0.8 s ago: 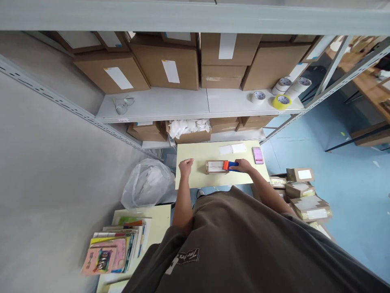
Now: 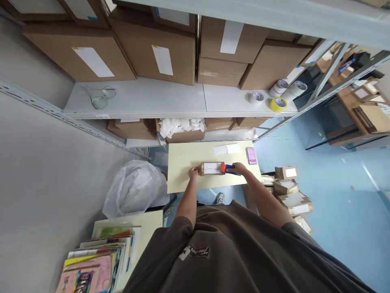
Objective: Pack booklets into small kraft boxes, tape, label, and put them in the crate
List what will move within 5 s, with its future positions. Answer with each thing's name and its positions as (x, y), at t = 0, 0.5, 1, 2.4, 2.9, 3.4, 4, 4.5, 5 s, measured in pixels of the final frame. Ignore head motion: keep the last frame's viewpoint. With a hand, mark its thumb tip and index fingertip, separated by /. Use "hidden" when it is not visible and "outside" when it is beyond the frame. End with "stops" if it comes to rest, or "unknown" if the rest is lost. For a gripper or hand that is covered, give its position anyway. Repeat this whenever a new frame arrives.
orange and blue tape dispenser: (228, 168) (227, 168) (241, 170) (228, 167) (196, 165) (208, 167) (222, 169) (209, 165) (224, 168)
small kraft box: (211, 168) (214, 168) (226, 167) (206, 165) (211, 169) (215, 172) (207, 170) (199, 167) (204, 166)
left hand: (199, 166)/(200, 168) (206, 164)/(204, 164) (216, 164)/(214, 163) (198, 159)/(199, 161) unknown
right hand: (226, 171)/(232, 170) (226, 170)/(232, 170) (241, 171)/(247, 171) (228, 169)/(234, 169) (196, 169)/(202, 165) unknown

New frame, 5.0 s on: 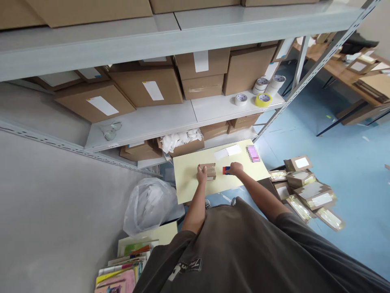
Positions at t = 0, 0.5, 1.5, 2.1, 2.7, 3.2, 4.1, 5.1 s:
orange and blue tape dispenser: (227, 170) (232, 168) (243, 170) stops
white shipping label: (221, 154) (221, 154) (221, 154) (221, 154) (221, 155) (225, 152) (234, 147) (219, 154)
left hand: (205, 167)/(200, 165) (203, 167)/(199, 165) (206, 173)/(199, 167) (219, 155)/(217, 148) (220, 153)/(218, 153) (225, 148)/(225, 150) unknown
right hand: (225, 173)/(231, 169) (232, 170)/(235, 170) (213, 178)/(211, 174) (229, 156)/(229, 149) (232, 159)/(227, 151) (232, 152)/(230, 144) (241, 147)/(241, 149) (229, 148)/(226, 145)

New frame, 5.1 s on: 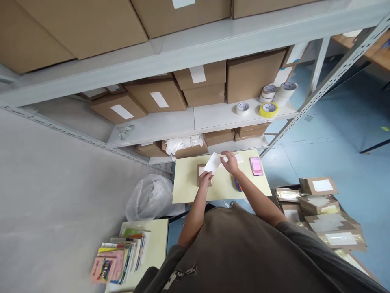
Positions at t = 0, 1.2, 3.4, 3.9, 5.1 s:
white shipping label: (213, 163) (212, 164) (167, 166) (154, 172) (193, 173)
label backing paper: hidden (224, 168) (207, 167) (174, 152) hidden
left hand: (213, 171)/(210, 174) (215, 172)/(214, 173) (163, 167)/(168, 169) (154, 174)/(158, 178) (194, 177)/(192, 170)
right hand: (220, 159)/(218, 156) (223, 174)/(223, 176) (208, 166)/(213, 168) (172, 149)/(177, 149) (194, 171)/(197, 173)

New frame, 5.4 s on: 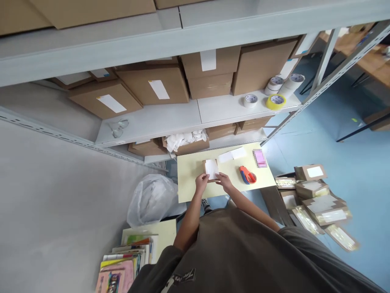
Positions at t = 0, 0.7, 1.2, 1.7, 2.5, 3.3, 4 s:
left hand: (209, 174)/(209, 178) (210, 177)/(210, 179) (209, 176)/(208, 167) stops
right hand: (215, 174)/(215, 176) (217, 177)/(221, 172) (216, 175)/(221, 168) (214, 163)/(216, 166) (218, 169)/(219, 170) (213, 165)/(214, 165) (216, 176)/(217, 167)

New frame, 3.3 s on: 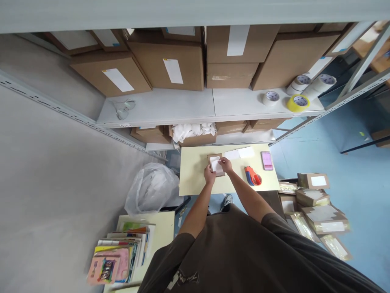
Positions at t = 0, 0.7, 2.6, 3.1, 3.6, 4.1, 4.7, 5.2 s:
small kraft box: (215, 164) (215, 164) (203, 163) (251, 161) (298, 186) (313, 196) stops
white shipping label: (216, 166) (216, 167) (201, 165) (257, 166) (320, 195) (347, 197) hidden hidden
left hand: (214, 172)/(210, 164) (218, 176)/(211, 163) (201, 173)/(199, 165) (250, 173)/(250, 161) unknown
right hand: (219, 161)/(220, 162) (220, 173)/(222, 164) unknown

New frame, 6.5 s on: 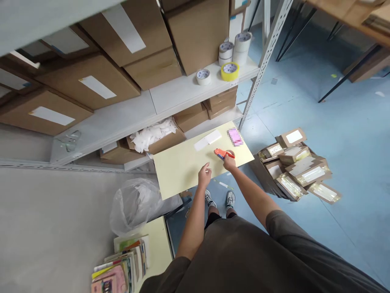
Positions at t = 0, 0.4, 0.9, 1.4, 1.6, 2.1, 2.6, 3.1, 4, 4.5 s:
orange and blue tape dispenser: (213, 153) (207, 151) (178, 153) (177, 136) (179, 125) (182, 107) (178, 91) (178, 89) (178, 89) hidden
left hand: (211, 168)/(210, 162) (189, 150)/(191, 144) (163, 151)/(168, 150) (155, 135)/(163, 135) (155, 125)/(163, 125) (162, 119)/(149, 113) (158, 137)/(142, 129) (156, 155)/(151, 147) (166, 204)/(158, 197) (142, 269)/(131, 267)

